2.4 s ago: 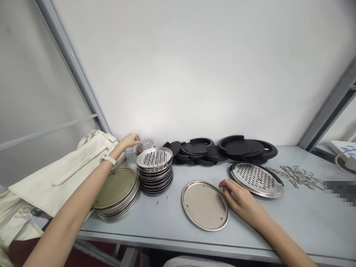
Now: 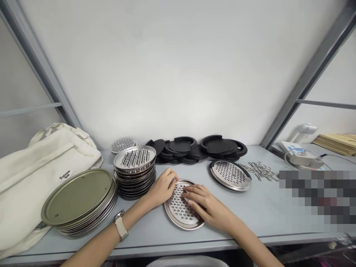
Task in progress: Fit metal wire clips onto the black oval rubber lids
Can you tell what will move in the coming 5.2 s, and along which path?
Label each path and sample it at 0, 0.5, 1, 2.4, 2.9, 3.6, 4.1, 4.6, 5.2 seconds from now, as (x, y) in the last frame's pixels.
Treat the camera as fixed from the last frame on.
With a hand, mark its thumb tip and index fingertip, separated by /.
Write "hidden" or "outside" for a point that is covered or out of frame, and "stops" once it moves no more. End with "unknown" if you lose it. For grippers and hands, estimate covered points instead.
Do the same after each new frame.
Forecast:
perforated metal disc: (184, 202) (184, 203) (185, 205) (187, 202) (186, 205) (185, 207) (185, 211) (186, 212) (182, 207)
shallow silver metal plate: (185, 205) (186, 206) (186, 207) (187, 205) (187, 206) (186, 209) (186, 212) (187, 214) (183, 208)
left hand: (174, 181)/(179, 183) (174, 183)/(179, 186) (175, 184)/(181, 187) (174, 181)/(185, 180) (174, 183)/(187, 182) (179, 181)/(181, 186) (180, 181)/(182, 187) (181, 183)/(182, 188) (178, 182)/(179, 187)
right hand: (190, 202)/(180, 197) (193, 200)/(186, 200) (193, 201)/(185, 198) (197, 190)/(191, 184) (199, 189)/(190, 185) (195, 192)/(186, 185) (189, 200)/(184, 190) (190, 193)/(187, 194) (185, 207)/(184, 207)

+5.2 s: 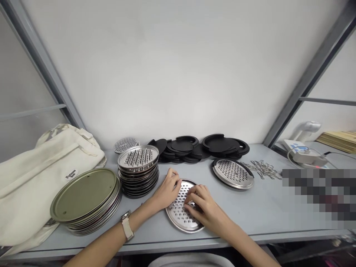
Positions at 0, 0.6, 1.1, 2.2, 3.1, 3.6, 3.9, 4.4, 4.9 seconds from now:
perforated metal disc: (186, 205) (186, 203) (185, 201) (186, 205) (185, 207) (185, 207) (185, 206) (186, 205) (185, 213)
shallow silver metal plate: (186, 206) (186, 204) (186, 203) (187, 206) (186, 208) (186, 208) (186, 208) (186, 206) (186, 214)
right hand: (189, 205)/(187, 205) (189, 218)/(189, 220) (193, 212)/(192, 220) (194, 217)/(193, 224) (192, 199)/(188, 190) (193, 199)/(187, 192) (194, 198)/(187, 190) (195, 182)/(189, 178) (191, 184)/(193, 195)

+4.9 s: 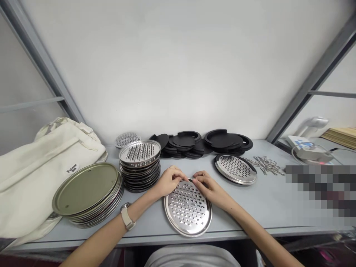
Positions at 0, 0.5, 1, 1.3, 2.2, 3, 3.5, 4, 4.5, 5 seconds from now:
perforated metal disc: (187, 207) (188, 206) (189, 199) (188, 198) (187, 198) (191, 196) (190, 193) (189, 193) (189, 194) (187, 187)
shallow silver metal plate: (188, 208) (189, 207) (190, 201) (189, 199) (188, 199) (190, 196) (190, 194) (189, 194) (189, 196) (188, 189)
left hand: (182, 177)/(189, 181) (185, 176)/(188, 177) (185, 171)/(185, 178) (184, 170)/(185, 176) (182, 168)/(184, 174) (181, 168)/(183, 173) (179, 168)/(180, 175) (178, 169)/(179, 175) (178, 170)/(180, 175) (173, 168)/(177, 170)
right hand: (193, 179)/(195, 189) (193, 182)/(198, 193) (196, 177)/(195, 184) (195, 178)/(197, 186) (195, 194)/(196, 201) (196, 185)/(194, 189) (196, 187)/(192, 179) (192, 201)/(185, 190) (190, 194)/(183, 190) (204, 176)/(201, 181)

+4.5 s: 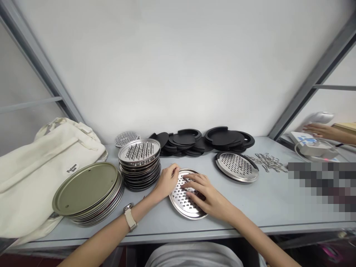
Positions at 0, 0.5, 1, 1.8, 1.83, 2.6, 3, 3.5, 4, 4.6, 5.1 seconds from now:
perforated metal disc: (190, 193) (188, 186) (187, 185) (187, 181) (187, 181) (188, 181) (188, 181) (189, 182) (198, 207) (194, 191) (195, 192)
shallow silver metal plate: (190, 194) (188, 187) (187, 187) (187, 181) (187, 181) (188, 183) (188, 183) (190, 183) (199, 208) (195, 193) (195, 194)
left hand: (178, 168)/(180, 174) (173, 167)/(177, 168) (170, 169)/(175, 167) (173, 165)/(174, 166) (173, 165)/(174, 166) (174, 165)/(176, 168) (174, 166)/(176, 168) (176, 166)/(175, 171) (188, 174)/(185, 182) (183, 169)/(178, 178) (182, 170)/(179, 179)
right hand: (190, 192)/(183, 188) (204, 174)/(202, 179) (203, 176)/(199, 181) (201, 178)/(196, 169) (201, 178)/(196, 169) (202, 180)/(196, 167) (204, 178)/(196, 167) (204, 179)/(198, 167) (201, 176)/(196, 172) stops

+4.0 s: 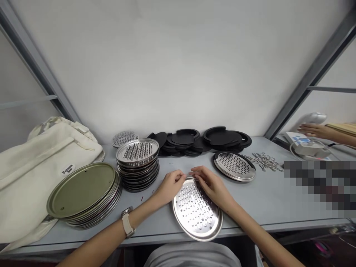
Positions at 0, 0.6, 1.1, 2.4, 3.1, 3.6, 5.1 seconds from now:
perforated metal disc: (196, 207) (193, 192) (193, 192) (194, 194) (194, 195) (194, 196) (196, 198)
shallow silver metal plate: (197, 208) (193, 193) (193, 194) (194, 195) (195, 197) (195, 197) (197, 200)
left hand: (186, 174)/(183, 182) (181, 169)/(176, 178) (180, 170)/(178, 179) (184, 172)/(185, 171) (189, 187)/(188, 183) (190, 189)/(188, 184) (195, 192)/(189, 183)
right hand: (199, 176)/(194, 172) (200, 177)/(195, 172) (200, 178)/(195, 174) (198, 178)/(194, 172) (196, 180)/(195, 182) (196, 178)/(196, 182) (192, 177)/(190, 176)

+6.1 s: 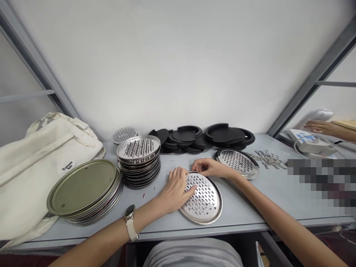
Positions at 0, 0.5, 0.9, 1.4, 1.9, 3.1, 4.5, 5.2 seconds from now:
left hand: (196, 186)/(191, 180) (195, 186)/(190, 180) (195, 186)/(189, 180) (195, 187)/(189, 181) (194, 186)/(189, 181) (195, 187)/(189, 181) (196, 188)/(200, 185) (197, 189)/(200, 186)
right hand: (197, 177)/(194, 174) (198, 178)/(194, 174) (197, 179)/(194, 175) (196, 178)/(195, 175) (196, 177)/(195, 175) (196, 177)/(195, 175) (206, 178)/(203, 183) (203, 182)/(201, 186)

